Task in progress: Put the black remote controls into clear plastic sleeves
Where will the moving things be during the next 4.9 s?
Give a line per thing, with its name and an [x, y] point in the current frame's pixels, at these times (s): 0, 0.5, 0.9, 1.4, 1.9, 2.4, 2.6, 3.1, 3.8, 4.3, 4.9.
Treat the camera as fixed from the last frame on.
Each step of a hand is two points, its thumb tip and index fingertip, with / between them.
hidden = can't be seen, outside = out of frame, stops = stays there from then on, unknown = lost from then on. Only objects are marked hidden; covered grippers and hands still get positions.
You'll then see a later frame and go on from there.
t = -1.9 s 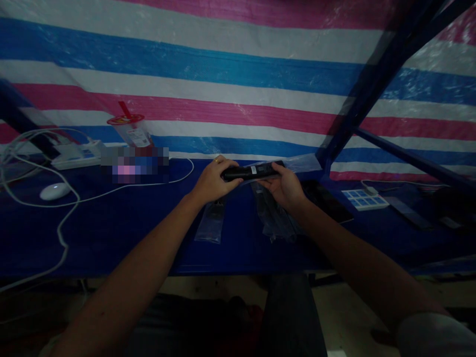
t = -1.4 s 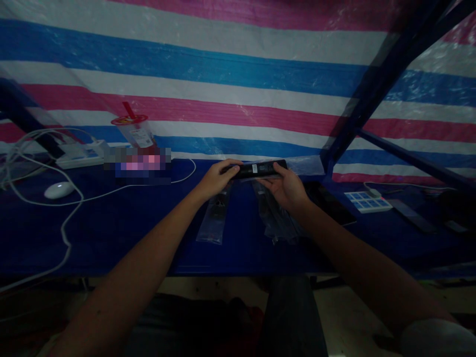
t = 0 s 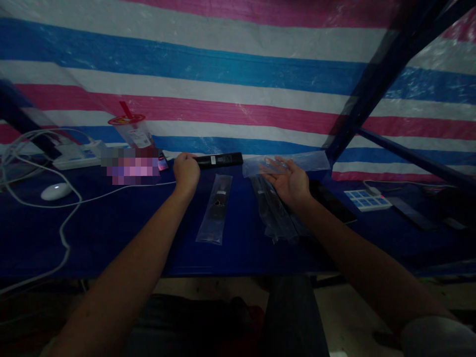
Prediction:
black remote control: [212, 161] [213, 163] [215, 163] [233, 168] [246, 167] [256, 169] [264, 168] [275, 167] [246, 184] [220, 198] [222, 206]
clear plastic sleeve: [286, 164] [287, 163] [285, 164] [280, 164] [279, 165] [276, 165] [276, 165] [265, 166] [240, 192] [217, 206] [222, 215]
left hand: [191, 158]/[198, 158] [192, 160]/[198, 161] [192, 158]/[200, 159] [215, 164]/[220, 163] [228, 160]/[222, 167] [235, 162]/[228, 172] [240, 165]/[234, 174] [231, 164]/[228, 166] [242, 169]/[236, 167] [233, 184]/[235, 171] [237, 180]/[236, 177]
right hand: [288, 157]/[279, 159] [286, 158]/[281, 158] [287, 159]/[280, 160] [276, 161]/[274, 160] [263, 170]/[270, 158] [260, 171]/[263, 158] [258, 173]/[261, 159] [264, 164]/[265, 163] [253, 173]/[254, 172] [262, 175]/[260, 175] [258, 182]/[264, 185]

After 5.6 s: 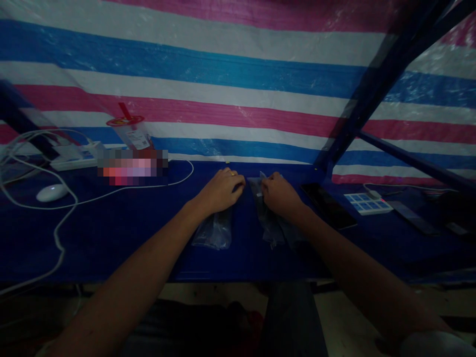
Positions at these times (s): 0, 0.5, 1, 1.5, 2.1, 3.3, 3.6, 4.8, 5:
black remote control: [266, 203] [268, 203] [267, 195] [247, 179] [264, 183] [269, 155] [253, 171] [245, 175] [250, 176]
clear plastic sleeve: [268, 210] [270, 210] [270, 200] [241, 190] [262, 185] [274, 149] [276, 138] [283, 174] [283, 173]
left hand: [242, 188]/[245, 189] [241, 186]/[244, 188] [254, 177]/[252, 177] [254, 189]/[253, 166] [254, 207]/[258, 183] [254, 189]/[249, 175] [255, 188]/[247, 177] [252, 186]/[244, 170] [255, 189]/[249, 172]
right hand: [264, 187]/[261, 191] [257, 193]/[261, 197] [263, 173]/[262, 185] [267, 167]/[265, 168] [291, 152]/[278, 159] [306, 99]/[311, 118] [312, 86]/[310, 110] [284, 160]/[266, 167] [279, 159]/[259, 168]

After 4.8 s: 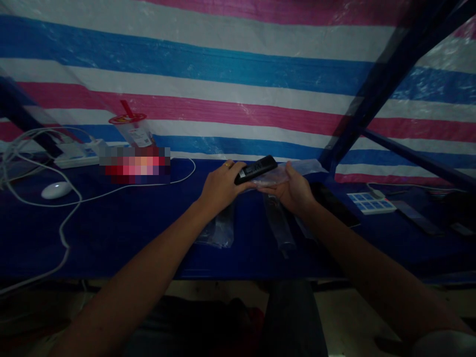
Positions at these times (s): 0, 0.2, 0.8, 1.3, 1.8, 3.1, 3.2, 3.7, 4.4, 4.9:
black remote control: [248, 174] [253, 175] [261, 174] [263, 175] [265, 175] [272, 175] [272, 174] [267, 176] [266, 173] [266, 172]
clear plastic sleeve: [286, 173] [286, 172] [293, 173] [297, 175] [297, 174] [301, 175] [301, 175] [301, 175] [301, 174] [299, 172]
left hand: [254, 185]/[246, 168] [258, 188]/[252, 171] [248, 172]/[243, 175] [249, 175]/[241, 175] [248, 176]/[243, 175] [244, 165]/[242, 170] [244, 165]/[242, 171] [252, 185]/[251, 174] [252, 184]/[254, 168] [246, 175]/[250, 170]
right hand: [287, 159]/[269, 166] [282, 158]/[262, 167] [277, 165]/[274, 168] [272, 168]/[273, 170] [274, 167]/[274, 167] [283, 166]/[283, 167] [283, 166]/[282, 167] [281, 166]/[281, 167] [277, 165]/[274, 166] [277, 165]/[275, 164]

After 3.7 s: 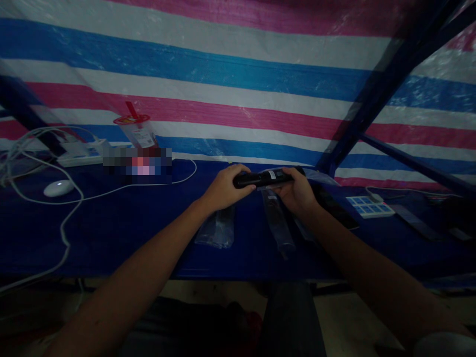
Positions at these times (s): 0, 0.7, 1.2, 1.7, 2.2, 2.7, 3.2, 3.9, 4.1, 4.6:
black remote control: [268, 178] [266, 175] [267, 174] [267, 173] [266, 170] [245, 168] [230, 167] [233, 168] [236, 169] [246, 172]
clear plastic sleeve: [300, 178] [300, 177] [299, 174] [299, 174] [299, 173] [297, 167] [298, 168] [296, 169] [296, 169] [289, 171]
left hand: [252, 186]/[251, 176] [252, 186]/[254, 170] [247, 176]/[250, 172] [247, 174]/[247, 173] [247, 171]/[244, 169] unknown
right hand: [282, 168]/[281, 170] [277, 168]/[274, 168] [277, 167]/[276, 167] [276, 167]/[276, 166] [283, 160]/[277, 164] [304, 158]/[289, 158] [300, 157]/[290, 159] [297, 161]/[286, 159] [297, 162]/[287, 160] [286, 163]/[278, 162]

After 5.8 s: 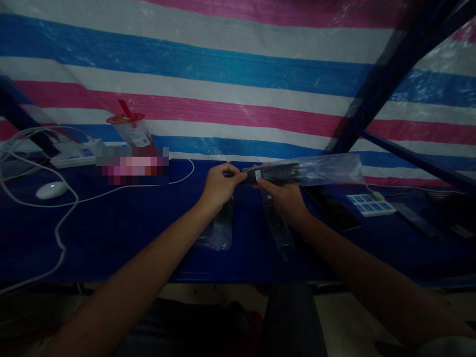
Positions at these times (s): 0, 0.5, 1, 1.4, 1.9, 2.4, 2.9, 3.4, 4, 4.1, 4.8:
black remote control: [264, 174] [274, 170] [266, 181] [252, 200] [235, 206] [235, 213] stops
clear plastic sleeve: [309, 171] [264, 169] [260, 186] [249, 213] [235, 217] stops
black remote control: [276, 214] [276, 214] [276, 214] [276, 214] [276, 214] [277, 213] [278, 204] [286, 172] [276, 165] [274, 162] [257, 163]
clear plastic sleeve: [278, 221] [278, 221] [278, 221] [278, 221] [278, 221] [280, 221] [281, 216] [288, 174] [278, 165] [277, 160] [299, 131]
left hand: [246, 173]/[241, 177] [229, 167]/[218, 164] [238, 164]/[233, 169] [258, 195]/[252, 169] [244, 195]/[244, 188] [246, 196]/[234, 176] [249, 190]/[240, 178] [260, 188]/[254, 169] [252, 188]/[247, 177] [252, 187]/[245, 177] [250, 184]/[243, 179]
right hand: [258, 179]/[262, 171] [281, 165]/[280, 165] [274, 168]/[273, 169] [254, 185]/[256, 180] [262, 190]/[265, 186] [261, 199]/[271, 188] [266, 187]/[267, 185] [285, 161]/[288, 161] [304, 139]/[281, 143] [305, 133]/[282, 138] [335, 107]/[307, 114]

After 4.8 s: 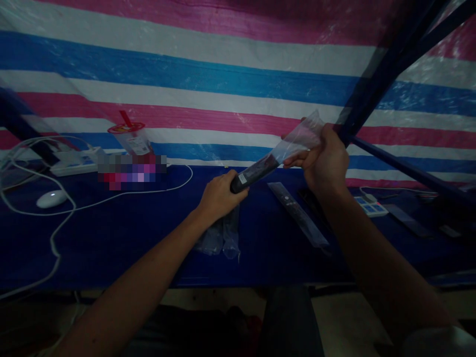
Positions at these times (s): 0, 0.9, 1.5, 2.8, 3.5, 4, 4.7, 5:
black remote control: [249, 176] [237, 172] [252, 186] [255, 186] [265, 181] [266, 183] [261, 185] [260, 185]
clear plastic sleeve: [286, 147] [285, 175] [283, 181] [279, 184] [284, 185] stops
left hand: [247, 189]/[240, 185] [243, 181]/[232, 171] [253, 197]/[247, 177] [243, 181]/[241, 178] [237, 175]/[238, 171] [235, 170]/[236, 170] [246, 193]/[248, 179] [247, 192]/[249, 179]
right hand: [322, 120]/[297, 125] [296, 157]/[277, 166] [264, 176]/[261, 172] [264, 178]/[265, 176] [273, 173]/[275, 172] [276, 172]/[276, 172] [269, 174]/[271, 174] [268, 175]/[269, 175]

